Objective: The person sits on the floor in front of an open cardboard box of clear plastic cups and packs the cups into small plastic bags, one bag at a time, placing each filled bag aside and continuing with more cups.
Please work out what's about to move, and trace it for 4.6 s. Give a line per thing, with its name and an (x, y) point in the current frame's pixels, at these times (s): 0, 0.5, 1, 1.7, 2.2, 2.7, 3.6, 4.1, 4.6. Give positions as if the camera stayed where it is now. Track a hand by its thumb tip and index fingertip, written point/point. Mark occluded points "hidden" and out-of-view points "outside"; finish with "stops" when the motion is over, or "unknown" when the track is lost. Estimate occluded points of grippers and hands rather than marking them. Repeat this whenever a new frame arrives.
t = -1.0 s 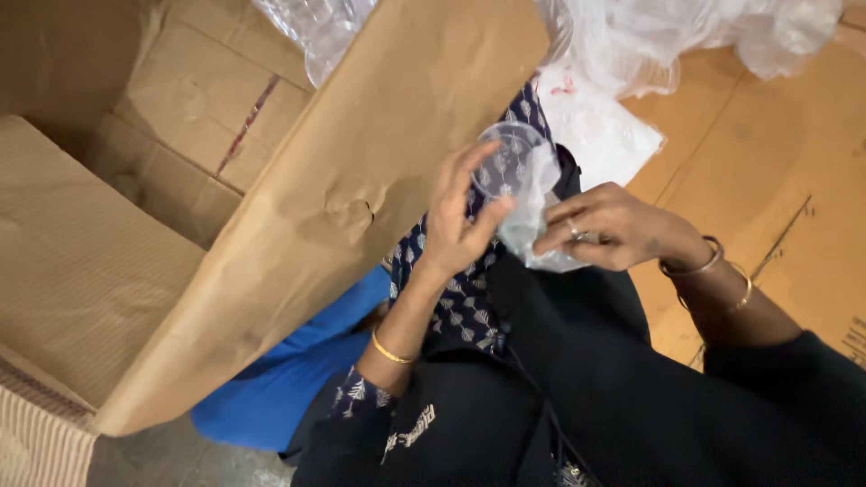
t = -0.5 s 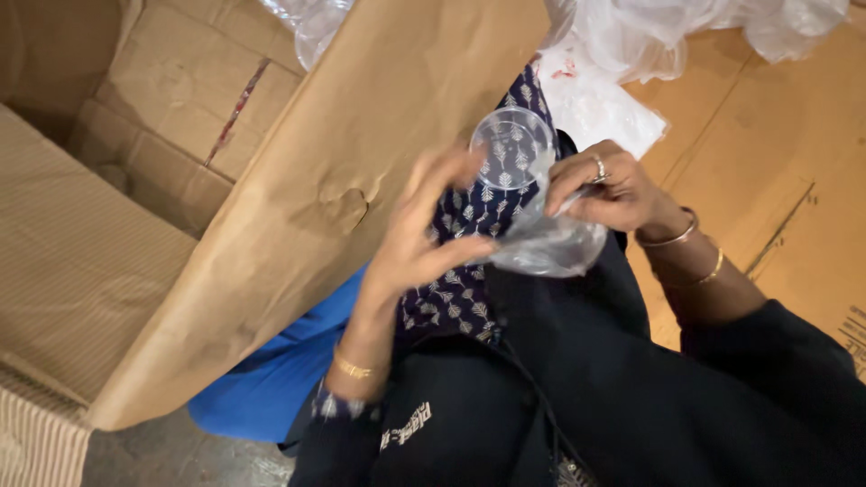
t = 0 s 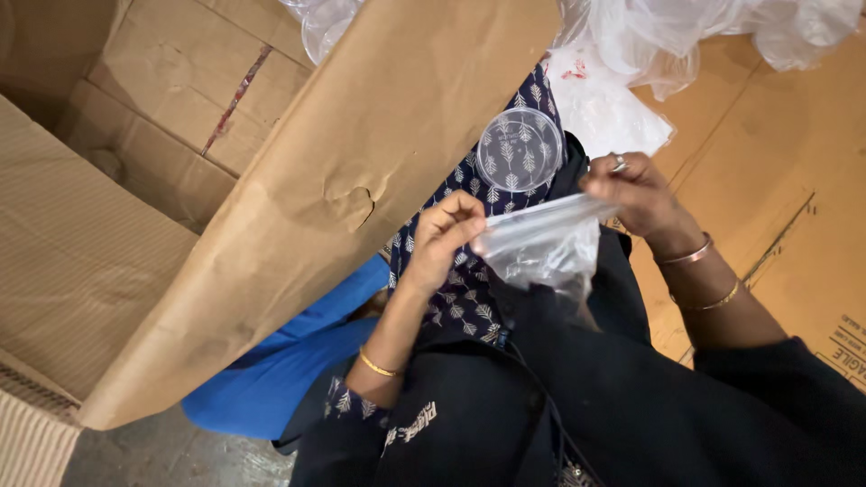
clear plastic cup: (520, 149) (525, 136) (519, 163) (520, 279) (599, 167) (673, 62) stops
small clear plastic bag: (547, 246) (531, 189) (523, 189) (534, 264) (607, 162) (685, 53) stops
white packet of plastic bags with red print: (609, 119) (609, 119) (609, 119) (609, 119) (609, 119) (603, 141) (618, 123) (626, 147) (625, 149)
left hand: (489, 227)/(487, 223) (481, 151)/(470, 132) (470, 148)/(480, 149) (519, 262)/(541, 230) (498, 157)/(506, 143) (490, 158)/(498, 151) (541, 125)/(543, 109) (559, 143)/(578, 125) (558, 143)/(579, 105)
right hand: (588, 191)/(604, 203) (567, 133)/(560, 132) (552, 138)/(547, 142) (531, 149)/(525, 156) outside (613, 145)/(608, 144) (622, 119)/(628, 116) (597, 148)/(603, 142) (591, 127)/(595, 124)

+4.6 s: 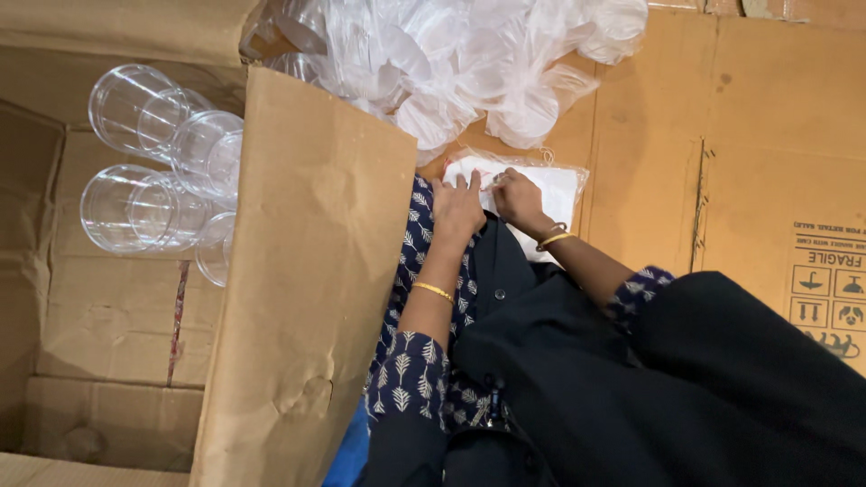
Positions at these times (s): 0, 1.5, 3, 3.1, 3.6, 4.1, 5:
white packet of plastic bags with red print: (528, 196) (527, 212) (524, 206) (527, 210) (533, 214) (543, 221) (523, 208)
bunch of empty plastic bags: hidden (527, 173) (518, 200) (527, 203) (576, 122) (467, 226) (389, 267)
left hand: (474, 206)/(474, 168) (515, 183)/(503, 180) (507, 207)/(513, 186) (500, 211)/(509, 195) (491, 192)/(495, 162) (470, 230)/(466, 212) (383, 279)/(365, 267)
right hand: (493, 184)/(495, 179) (535, 183)/(544, 164) (532, 200)/(525, 194) (540, 189)/(535, 184) (621, 58)/(625, 58) (466, 185)/(478, 154) (514, 240)/(516, 206)

